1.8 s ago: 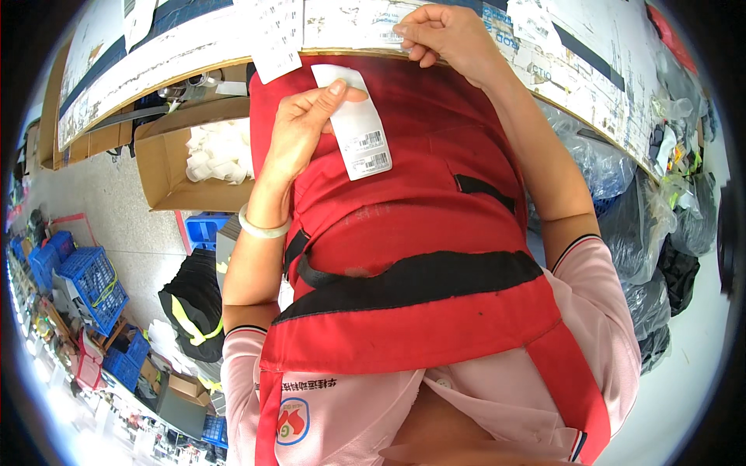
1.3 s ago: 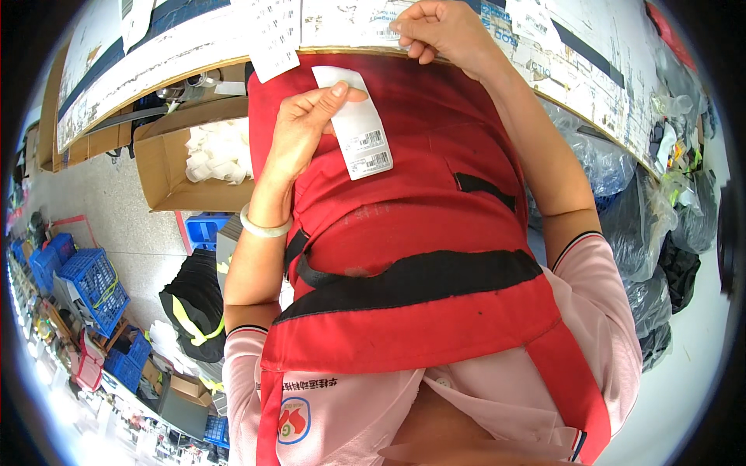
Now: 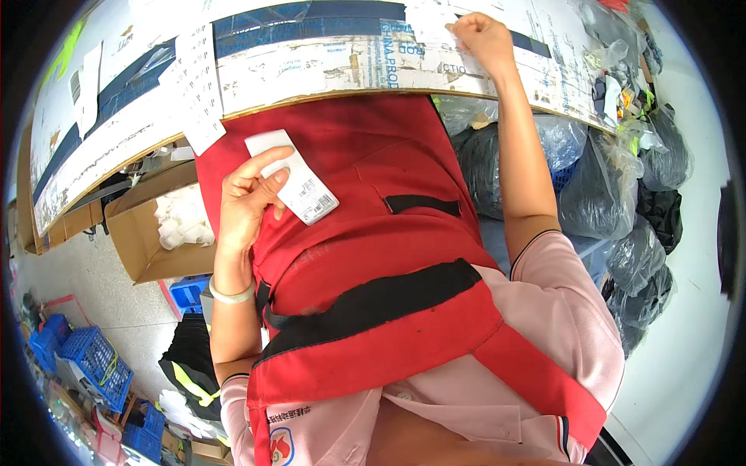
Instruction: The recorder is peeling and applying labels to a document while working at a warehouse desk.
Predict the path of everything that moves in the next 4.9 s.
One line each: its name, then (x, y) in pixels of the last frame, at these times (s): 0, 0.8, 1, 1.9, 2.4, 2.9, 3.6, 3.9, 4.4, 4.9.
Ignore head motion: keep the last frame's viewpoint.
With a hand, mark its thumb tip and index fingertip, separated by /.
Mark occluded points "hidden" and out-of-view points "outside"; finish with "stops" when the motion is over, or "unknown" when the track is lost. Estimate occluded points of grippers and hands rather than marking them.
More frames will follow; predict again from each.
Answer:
short label backing strip: (291, 176) (275, 156) (275, 154) (280, 166) (283, 167) (289, 151) (288, 152) (289, 152) (288, 150) (279, 160)
white barcode label: hidden (282, 155) (282, 157) (287, 82) (286, 81) (287, 82) (286, 84) (285, 84) (286, 82) (423, 16)
left hand: (282, 173)/(289, 155) (288, 165)/(291, 155) (286, 162)/(295, 162) (260, 142)/(286, 151) (268, 145)/(288, 152) (283, 142)/(274, 107) (282, 143)/(272, 107) (282, 141)/(273, 104) (281, 141)/(273, 106) (271, 154)/(278, 135)
right hand: (448, 23)/(455, 27) (299, 155)/(306, 158) (301, 141)/(303, 137) (307, 70)/(312, 75) (305, 70)/(313, 76) (305, 70)/(310, 75) (304, 69)/(312, 75) (305, 69)/(312, 75) (306, 74)/(311, 77) (437, 21)/(438, 24)

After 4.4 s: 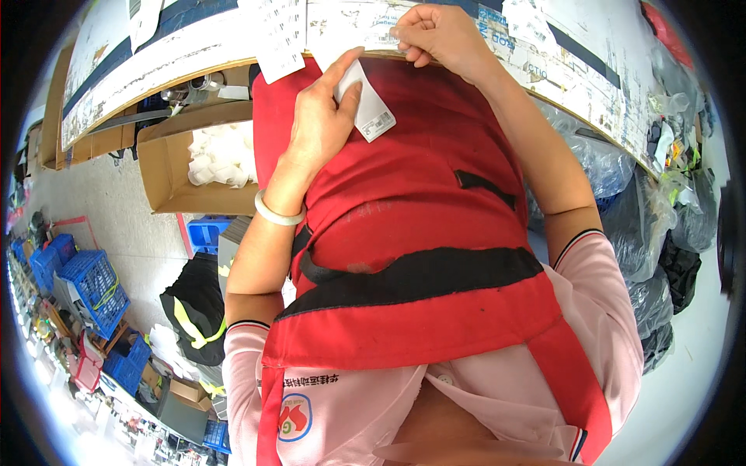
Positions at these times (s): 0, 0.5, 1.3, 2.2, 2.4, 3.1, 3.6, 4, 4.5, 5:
short label backing strip: (362, 101) (355, 107) (343, 88) (349, 109) (349, 110) (351, 111) (353, 110) (333, 108) (224, 153) hidden
white barcode label: (375, 35) (519, 14) hidden hidden hidden hidden hidden hidden hidden hidden
white barcode label: hidden hidden (359, 105) (380, 33) (376, 33) (373, 34) (375, 34) (527, 23) hidden hidden
left hand: (357, 90)/(357, 53) (349, 99)/(358, 83) (362, 112)/(369, 107) (328, 88)/(364, 110) (330, 87)/(363, 108) (332, 89)/(361, 107) (335, 90)/(361, 106) (335, 114)/(342, 101) (214, 155)/(214, 153) (250, 82)/(263, 88)
right hand: (398, 32)/(401, 37) (532, 23)/(531, 26) (382, 107)/(383, 112) (406, 28)/(409, 35) (402, 27)/(405, 36) (398, 28)/(402, 37) (402, 30)/(405, 34) (538, 29)/(540, 33) (551, 38)/(559, 34) (456, 22)/(452, 12)

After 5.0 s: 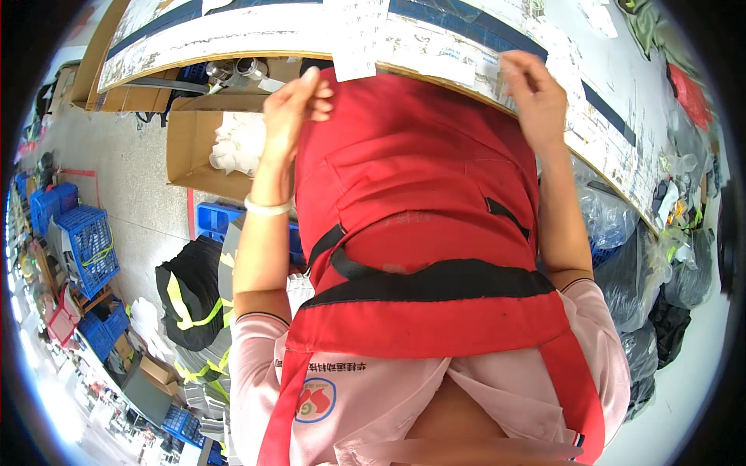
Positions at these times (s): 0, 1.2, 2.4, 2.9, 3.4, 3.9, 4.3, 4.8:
short label backing strip: hidden (352, 115) (392, 145) (395, 148) (398, 150) (401, 145) (389, 143) (390, 145)
left hand: (311, 78)/(320, 87) (360, 121)/(368, 116) (414, 129)/(414, 117) (411, 127)/(414, 122) (413, 128)/(420, 119) (419, 127)/(418, 122) (396, 126)/(398, 124) (394, 127)/(398, 125)
right hand: (509, 68)/(506, 59) (387, 142)/(391, 145) (426, 127)/(415, 135) (432, 121)/(419, 125) (429, 131)/(417, 136) (437, 115)/(427, 120) (436, 79)/(443, 37) (427, 78)/(430, 38)

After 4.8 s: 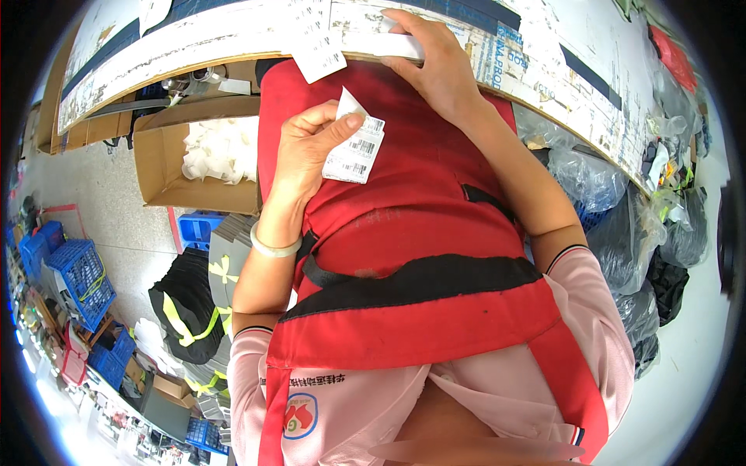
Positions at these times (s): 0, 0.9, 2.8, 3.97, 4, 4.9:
short label backing strip: (353, 140) (358, 141) (359, 139) (362, 132) (361, 133) (371, 135)
white barcode label: hidden hidden (392, 43) (524, 42) (523, 39) hidden
left hand: (355, 119)/(360, 116) (359, 121)/(364, 119) (360, 117)/(365, 116) (358, 108)/(363, 103) (361, 107)/(366, 102) (365, 101)/(367, 101)
right hand: (388, 59)/(386, 15) (421, 63)/(426, 21) (417, 39)/(420, 48) (531, 49)/(543, 58) (533, 50)/(545, 59) (394, 112)/(395, 108)

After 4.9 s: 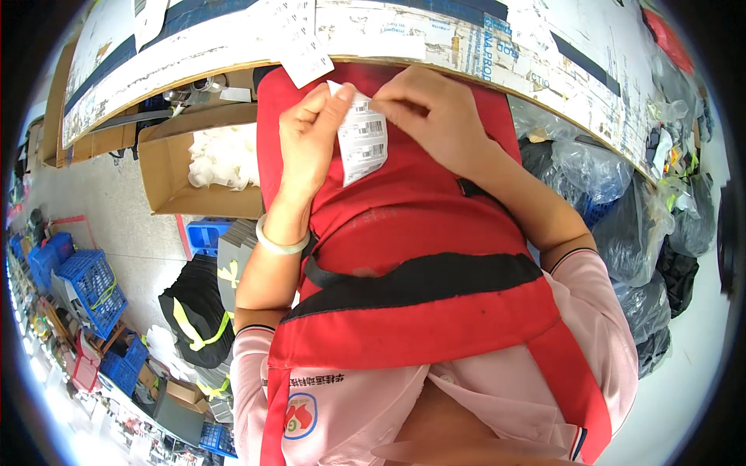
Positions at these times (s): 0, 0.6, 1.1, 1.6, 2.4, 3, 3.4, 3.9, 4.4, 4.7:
white barcode label: (361, 106) (385, 43) (381, 41) (383, 40) (387, 39) (525, 32) hidden hidden hidden hidden
white barcode label: hidden hidden hidden hidden hidden hidden hidden (347, 118) (379, 68) (383, 41)
left hand: (354, 102)/(356, 102) (342, 90)/(355, 104) (346, 91)/(359, 106) (347, 91)/(359, 106) (345, 89)/(359, 104) (326, 89)/(346, 90) (322, 83)/(341, 83) (357, 130)/(358, 110) (352, 108)/(371, 116) (346, 98)/(368, 107)
right hand: (381, 111)/(382, 107) (406, 38)/(407, 43) (404, 36)/(407, 43) unknown

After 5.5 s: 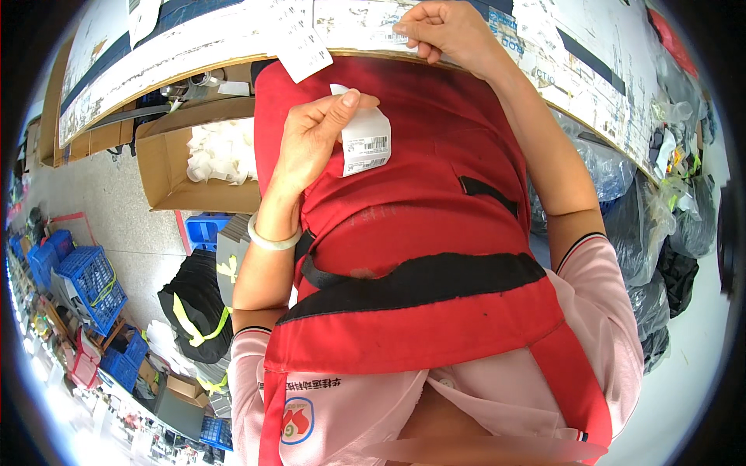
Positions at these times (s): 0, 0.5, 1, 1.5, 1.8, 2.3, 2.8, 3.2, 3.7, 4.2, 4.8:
short label backing strip: (365, 133) (367, 133) (367, 134) (353, 128) (357, 123) (358, 120) (374, 107) (368, 127) stops
white barcode label: (377, 33) (378, 32) (374, 33) (521, 14) (529, 27) hidden hidden hidden hidden hidden hidden
white barcode label: hidden hidden hidden hidden hidden (354, 108) (376, 75) (385, 31) (380, 33) (377, 34) (458, 20)
left hand: (353, 96)/(373, 105) (356, 96)/(375, 106) (355, 100)/(376, 108) (342, 105)/(353, 87) (351, 113)/(360, 97) (366, 122)/(367, 102) (339, 96)/(372, 109) (350, 95)/(373, 104) (354, 97)/(375, 105) (356, 98)/(376, 105) (349, 100)/(369, 102)
right hand: (404, 26)/(408, 35) (403, 27)/(406, 34) (397, 29)/(402, 35) (535, 24)/(531, 23) (539, 40)/(552, 39) (382, 110)/(381, 114) (398, 68)/(394, 67) (414, 27)/(415, 35) (407, 28)/(411, 37) (404, 28)/(408, 38) (486, 22)/(478, 22)

